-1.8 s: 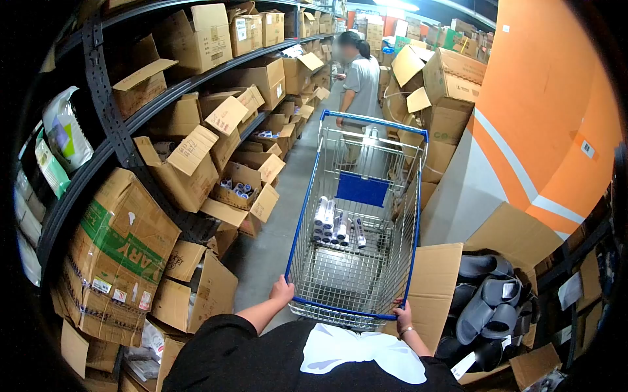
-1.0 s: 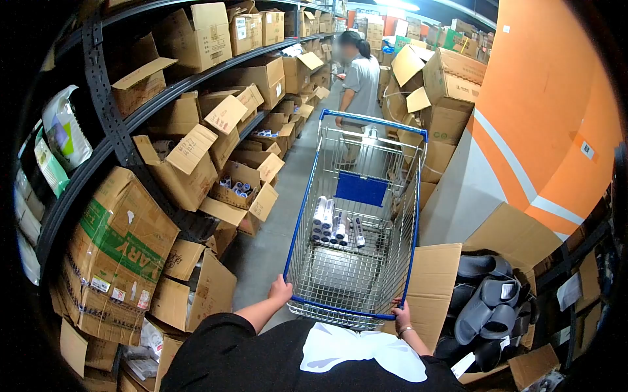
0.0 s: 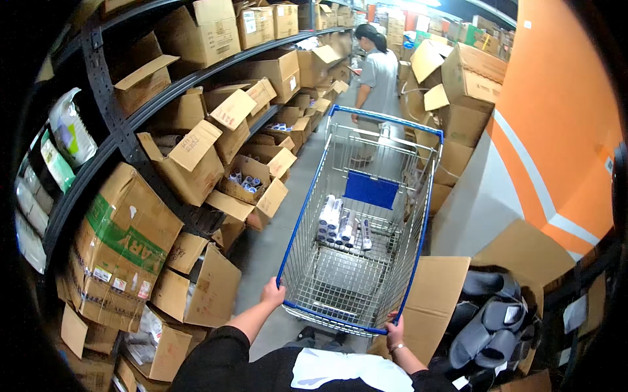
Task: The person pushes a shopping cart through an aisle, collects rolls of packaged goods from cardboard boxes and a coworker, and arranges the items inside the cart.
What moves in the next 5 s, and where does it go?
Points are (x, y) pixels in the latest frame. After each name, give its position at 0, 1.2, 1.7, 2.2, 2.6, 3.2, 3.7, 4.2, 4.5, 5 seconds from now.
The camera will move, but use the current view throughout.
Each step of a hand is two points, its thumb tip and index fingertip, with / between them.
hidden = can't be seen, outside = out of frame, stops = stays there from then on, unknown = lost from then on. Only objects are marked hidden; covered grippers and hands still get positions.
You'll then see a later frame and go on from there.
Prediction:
metal shopping cart with blue trim: (360, 227) (353, 235) (352, 233) (349, 234) (349, 232) (348, 222) (355, 221) (358, 200) (364, 186) (369, 172)
left hand: (281, 283)/(279, 277) (244, 334)/(245, 329) (209, 333)/(211, 328) (200, 334)/(201, 335) (219, 311)/(222, 309) (283, 303)/(293, 293) (295, 304)/(297, 300) (304, 279)/(308, 277) (313, 256)/(316, 257) (327, 230)/(329, 231)
right hand: (386, 322)/(391, 311) (356, 313)/(362, 308) (340, 307)/(347, 311) (337, 304)/(340, 310) (336, 305)/(337, 311) (312, 308)/(326, 317) (320, 317)/(328, 315) (329, 289)/(334, 289) (337, 266)/(344, 268) (349, 239)/(355, 241)

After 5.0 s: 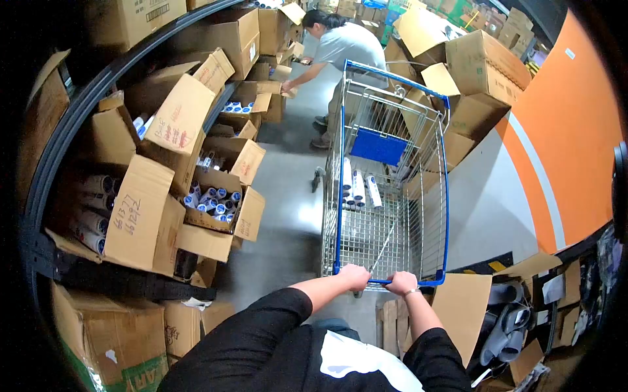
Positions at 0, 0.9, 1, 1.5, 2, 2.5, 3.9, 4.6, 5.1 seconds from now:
metal shopping cart with blue trim: (388, 186) (379, 163) (380, 163) (380, 163) (380, 164) (380, 169) (393, 135) stops
left hand: (362, 282)/(361, 280) (383, 246)/(368, 252) (383, 245)/(367, 251) (383, 243)/(367, 250) (382, 242)/(367, 250) (373, 194)/(374, 191) (275, 129)/(275, 132) (276, 80)/(276, 79) (289, 84)/(298, 84)
right hand: (385, 284)/(389, 281) (387, 261)/(382, 261) (387, 261)/(382, 261) (387, 259)/(381, 259) (385, 259)/(381, 260) (390, 259)/(386, 257) (303, 116)/(302, 116) (298, 79)/(299, 77) (299, 80)/(303, 77)

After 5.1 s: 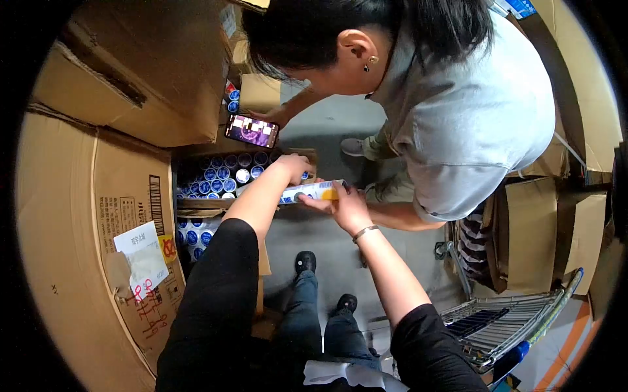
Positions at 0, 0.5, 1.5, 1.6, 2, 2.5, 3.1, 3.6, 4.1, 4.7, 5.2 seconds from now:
white roll with orange and purple fruit print: (304, 176) (257, 171) (330, 251) (366, 294) (482, 316) (462, 327) hidden (464, 321) (455, 329) (450, 331) hidden
white roll with lemon print: (306, 193) (292, 190) (269, 275) (269, 275) (340, 261) (346, 295) hidden (458, 328) (452, 335) (443, 336) hidden
white roll with orange and purple fruit print: hidden hidden hidden hidden hidden hidden hidden hidden hidden (301, 205) (290, 220)
left hand: (296, 180)/(317, 167) (257, 179)/(265, 158) (349, 273)/(342, 198) (412, 337)/(427, 237) (340, 244)/(325, 190) (344, 346)/(338, 320) unknown
right hand: (329, 203)/(336, 178) (328, 189)/(341, 170) (305, 326)/(330, 274) (329, 362)/(347, 301) (423, 378)/(435, 340) outside/(431, 360) unknown

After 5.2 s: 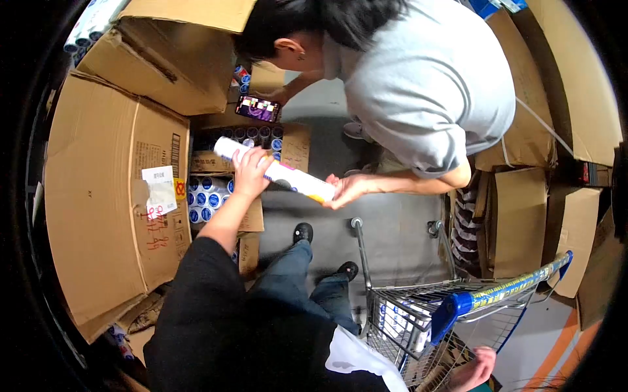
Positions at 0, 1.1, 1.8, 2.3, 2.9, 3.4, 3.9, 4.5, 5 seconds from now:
white roll with orange and purple fruit print: (277, 172) (387, 295) (375, 301) (320, 292) (352, 284) (367, 295) outside (457, 332) (450, 309)
white roll with lemon print: hidden (270, 151) (272, 178) (349, 264) (401, 279) (420, 294) (525, 387) (449, 337) (443, 319)
white roll with fruit print and blue lettering: hidden hidden hidden hidden hidden (271, 162) (303, 184) (277, 250) (296, 305)
left hand: (267, 172)/(271, 156) (255, 171)/(242, 141) (263, 176)/(266, 161) (329, 258)/(342, 230) (248, 166)/(248, 161) (257, 174)/(256, 149) (289, 165)/(293, 156) (254, 274)/(251, 257) (286, 331)/(286, 314)
right hand: (485, 358)/(479, 355) (382, 318)/(432, 289) (357, 322)/(387, 296) (296, 306)/(319, 242) (334, 320)/(367, 288) (342, 338)/(385, 310) unknown

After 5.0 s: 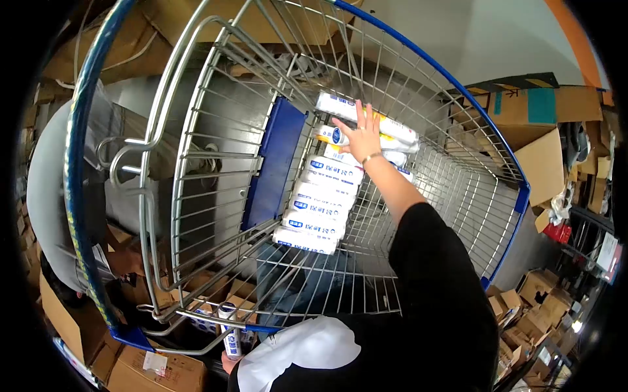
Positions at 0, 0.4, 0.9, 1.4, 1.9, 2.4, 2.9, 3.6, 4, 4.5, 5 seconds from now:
white roll with fruit print and blue lettering: (231, 333) (223, 329) (221, 336) (205, 372) outside (417, 176) (373, 138) (368, 136) stops
white roll with lemon print: hidden hidden hidden (124, 360) (188, 288) (127, 356) (69, 331) (372, 186) (365, 153) stops
left hand: (244, 354)/(228, 347) (239, 346)/(222, 339) (234, 345)/(219, 338) (194, 380)/(164, 372) (198, 315)/(187, 299) outside/(143, 377) outside/(97, 384) (315, 244)/(338, 216) (321, 234)/(338, 214) (323, 235)/(339, 212) (332, 244)/(355, 224)
right hand: (340, 146)/(339, 121) (418, 149)/(429, 150) (412, 156)/(407, 155) outside/(149, 388) outside (424, 224)/(441, 199) (376, 144)/(380, 128) (383, 201)/(381, 179) (372, 164)/(371, 147) (418, 143)/(404, 140) (435, 154)/(427, 148)

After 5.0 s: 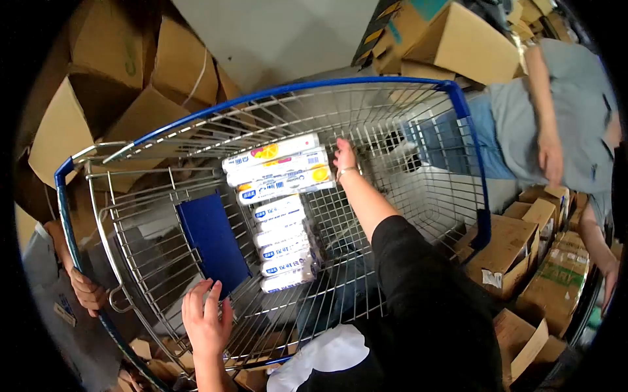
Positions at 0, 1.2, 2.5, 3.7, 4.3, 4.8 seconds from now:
metal shopping cart with blue trim: (294, 220) (295, 238) (298, 243) (298, 237) (298, 244) (299, 244)
left hand: (220, 300)/(216, 283) (300, 358)/(287, 341) (297, 347)/(289, 337) (295, 343)/(285, 337) (300, 352)/(290, 342) (300, 351)/(291, 343)
right hand: (342, 136)/(338, 134) (372, 331)/(377, 314) (372, 342)/(385, 319) (371, 342)/(385, 321) (370, 340)/(384, 318) (372, 348)/(386, 322)

